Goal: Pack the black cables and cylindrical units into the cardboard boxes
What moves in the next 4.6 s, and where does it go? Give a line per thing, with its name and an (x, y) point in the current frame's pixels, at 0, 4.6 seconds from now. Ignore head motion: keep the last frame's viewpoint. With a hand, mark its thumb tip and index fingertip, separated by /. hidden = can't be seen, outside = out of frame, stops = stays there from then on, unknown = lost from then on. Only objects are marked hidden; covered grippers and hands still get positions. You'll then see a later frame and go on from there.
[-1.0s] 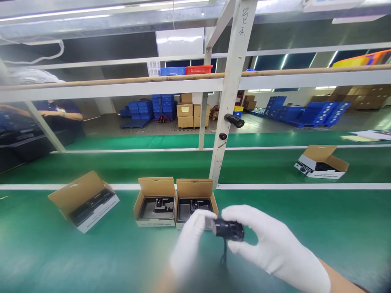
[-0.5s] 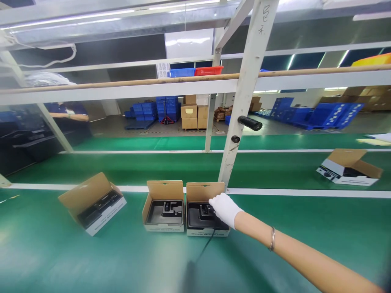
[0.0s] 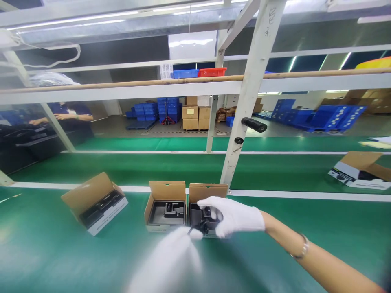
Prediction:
right hand: (214, 231)/(201, 209) (246, 156)/(248, 153)

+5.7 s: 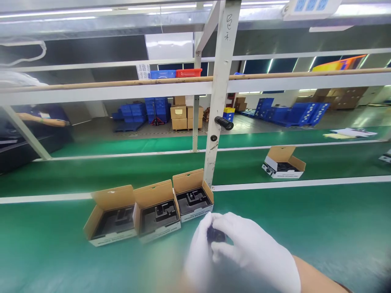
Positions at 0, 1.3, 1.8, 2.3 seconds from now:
black cylindrical unit with cable: (215, 236) (204, 187) (205, 206) (185, 221)
left hand: (211, 214)/(221, 220) (186, 239)/(218, 259) unknown
right hand: (216, 242)/(213, 243) (206, 185)/(201, 181) (213, 205)/(207, 200) (209, 215)/(203, 204)

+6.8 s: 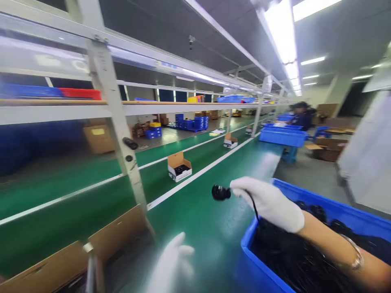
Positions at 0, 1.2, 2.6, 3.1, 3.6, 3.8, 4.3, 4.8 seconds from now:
black cylindrical unit with cable: (224, 193) (129, 265) (136, 257) (134, 243) (105, 274) (100, 277) (133, 243) (135, 251)
round black cap: (129, 158) (109, 273) (122, 261) hidden hidden hidden hidden hidden
right hand: (240, 191)/(233, 192) (136, 273)/(123, 274) (143, 254)/(131, 247) (142, 229)/(137, 230) (116, 278)/(100, 263) (110, 270)/(107, 263) (141, 233)/(141, 233) (141, 261)/(146, 254)

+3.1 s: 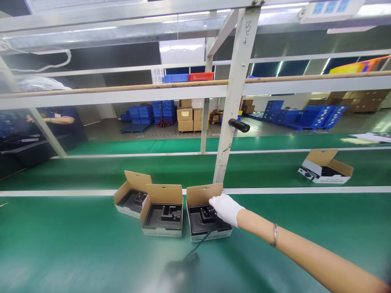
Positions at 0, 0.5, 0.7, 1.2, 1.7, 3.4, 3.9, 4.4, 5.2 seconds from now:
black cylindrical unit with cable: (211, 215) (200, 222) (203, 223) (220, 216) (211, 221) hidden hidden hidden hidden
black cylindrical unit with cable: hidden hidden hidden hidden hidden hidden hidden outside (209, 228)
right hand: (220, 208)/(215, 207) (208, 232)/(197, 212) (210, 224)/(206, 217) (226, 213)/(224, 212) (218, 233)/(222, 232) unknown

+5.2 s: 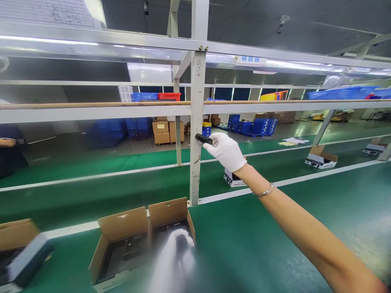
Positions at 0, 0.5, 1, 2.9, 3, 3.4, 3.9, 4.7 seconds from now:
black cylindrical unit with cable: (182, 247) (199, 250) (212, 249) (164, 255) (159, 251) (170, 237) (174, 221) (177, 234)
round black cap: (210, 142) (202, 249) hidden hidden hidden hidden hidden hidden
left hand: (175, 230)/(186, 237) (190, 224)/(201, 242) (201, 235)/(198, 223) unknown
right hand: (206, 145)/(209, 141) (205, 260)/(201, 259) (213, 252)/(205, 246) (185, 223)/(182, 222) (181, 229)/(178, 225) (166, 243)/(161, 235) (177, 218)/(169, 212) (188, 240)/(187, 238)

